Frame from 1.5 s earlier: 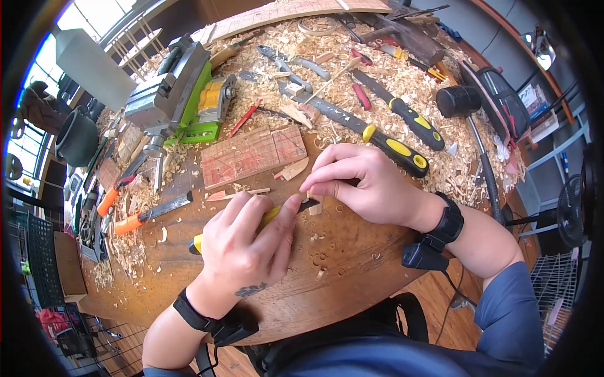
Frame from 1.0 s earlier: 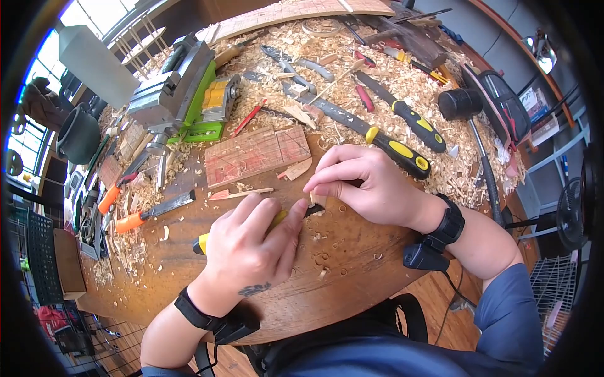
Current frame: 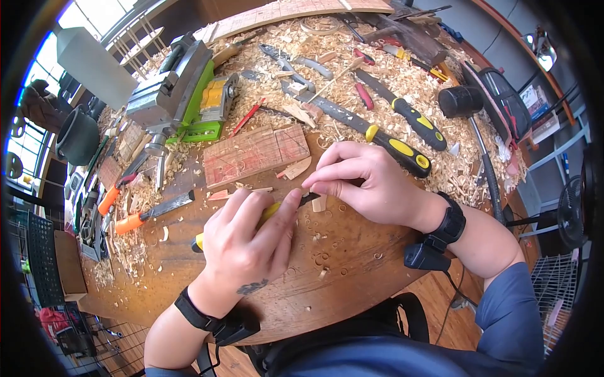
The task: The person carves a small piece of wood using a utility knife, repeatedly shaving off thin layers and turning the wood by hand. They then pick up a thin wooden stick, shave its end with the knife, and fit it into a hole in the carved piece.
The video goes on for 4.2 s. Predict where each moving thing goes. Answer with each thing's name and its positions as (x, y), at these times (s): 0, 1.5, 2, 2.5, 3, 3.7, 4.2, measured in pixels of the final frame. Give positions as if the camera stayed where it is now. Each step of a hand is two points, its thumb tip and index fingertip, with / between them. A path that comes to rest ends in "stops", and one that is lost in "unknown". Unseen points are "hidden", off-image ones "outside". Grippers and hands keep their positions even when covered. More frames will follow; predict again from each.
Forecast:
yellow and black utility knife: (269, 212) (279, 219) (273, 214) (281, 219) (275, 212) (273, 216) (279, 213)
left hand: (280, 219)/(297, 193) (288, 223)/(303, 203) (284, 222)/(301, 196) (288, 227)/(304, 205) (281, 221)/(301, 190) (285, 222)/(300, 195) (286, 222)/(303, 197)

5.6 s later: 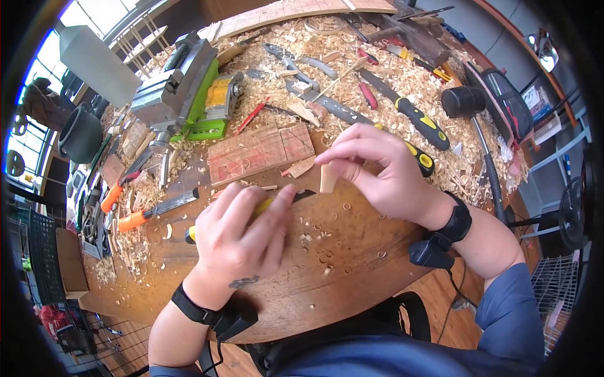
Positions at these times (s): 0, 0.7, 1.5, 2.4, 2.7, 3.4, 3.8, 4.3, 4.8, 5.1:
yellow and black utility knife: (262, 206) (242, 189) (258, 196) (258, 202) (260, 202) (253, 224) (273, 223) (265, 221) (260, 217) (261, 215)
small carved wood piece: (328, 177) (344, 158) (317, 185) (317, 188) (318, 193) (309, 206) (310, 205) (317, 215) (314, 210) (315, 209)
left hand: (275, 216)/(290, 187) (240, 197)/(235, 178) (249, 210)/(248, 188) (252, 215)/(252, 192) (255, 215)/(254, 193) (270, 231)/(275, 211) (279, 234)/(294, 211) (281, 229)/(295, 203) (280, 225)/(288, 195) (277, 220)/(289, 192)
right hand: (334, 168)/(321, 164) (362, 142)/(344, 134) (335, 187)/(316, 174) (337, 189)/(318, 182) (339, 192)/(320, 187) (326, 200)/(313, 193) (321, 203)/(309, 194) (323, 204)/(312, 200) (320, 204)/(311, 198) (320, 200)/(311, 196)

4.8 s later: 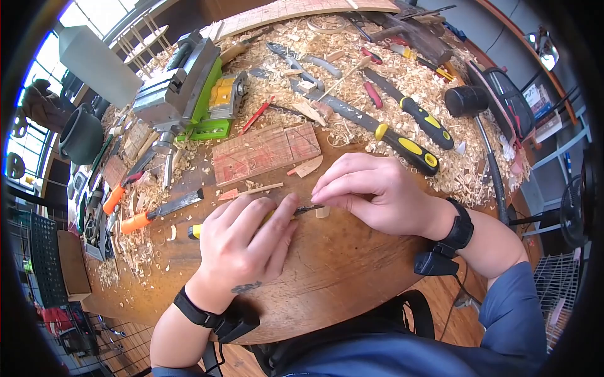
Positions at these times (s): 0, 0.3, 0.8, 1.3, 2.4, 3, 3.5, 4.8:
yellow and black utility knife: (267, 218) (269, 215) (283, 222) (276, 215) (288, 218) (278, 213) (290, 219) (287, 214)
left hand: (287, 225)/(296, 196) (284, 221)/(297, 193) (293, 227)/(306, 202) (283, 223)/(306, 195) (288, 223)/(309, 203) (283, 220)/(308, 193) (291, 226)/(313, 204) (293, 223)/(313, 199)
right hand: (327, 204)/(319, 198) (327, 200)/(318, 196) (326, 198)/(319, 194) (327, 196)/(319, 193) (324, 195)/(319, 189) (325, 194)/(318, 187) (326, 193)/(320, 188) (325, 189)/(320, 186)

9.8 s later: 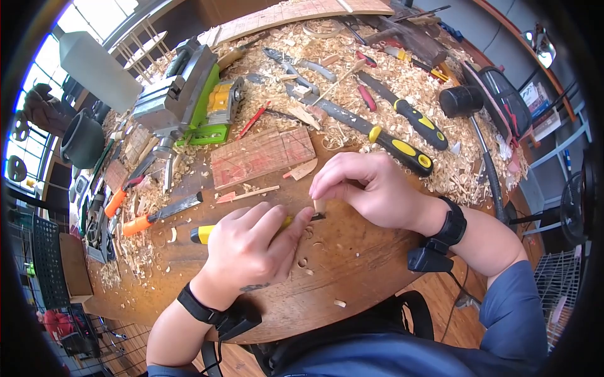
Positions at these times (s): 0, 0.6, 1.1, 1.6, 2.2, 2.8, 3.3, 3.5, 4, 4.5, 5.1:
yellow and black utility knife: (284, 222) (283, 222) (272, 214) (282, 221) (284, 221) (285, 220) (287, 219) (283, 219) (287, 217) (276, 217) (281, 221)
left hand: (288, 228)/(307, 209) (285, 235)/(306, 210) (279, 225)/(301, 195) (290, 229)/(306, 210) (289, 230)/(306, 208) (291, 229)/(308, 208) (288, 229)/(306, 204) (288, 228)/(306, 201) (291, 230)/(306, 204) (284, 228)/(302, 200) (287, 227)/(305, 205)

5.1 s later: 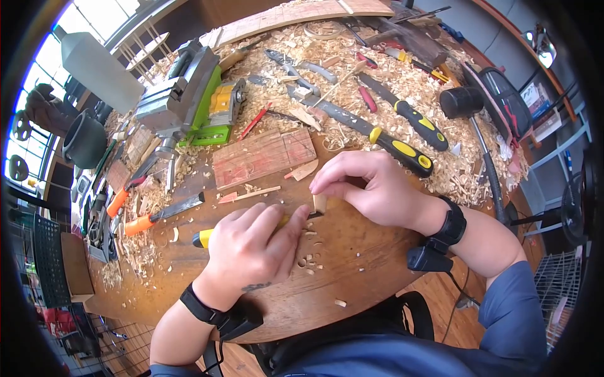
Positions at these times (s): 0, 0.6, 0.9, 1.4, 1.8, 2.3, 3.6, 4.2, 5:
yellow and black utility knife: (282, 221) (278, 220) (270, 216) (277, 221) (280, 218) (281, 220) (242, 214) (270, 225) (277, 223)
left hand: (288, 227)/(305, 205) (286, 231)/(304, 203) (282, 226)/(300, 196) (285, 228)/(303, 203) (286, 227)/(304, 205) (289, 227)/(306, 200) (255, 219)/(264, 194) (283, 233)/(297, 210) (286, 235)/(301, 211)
right hand: (325, 193)/(317, 191) (330, 194)/(310, 201) (324, 196)/(310, 195) (324, 194)/(312, 194) (324, 197)/(312, 196) (324, 196)/(314, 194) (343, 197)/(326, 200) (332, 203)/(321, 197) (323, 208)/(313, 198)

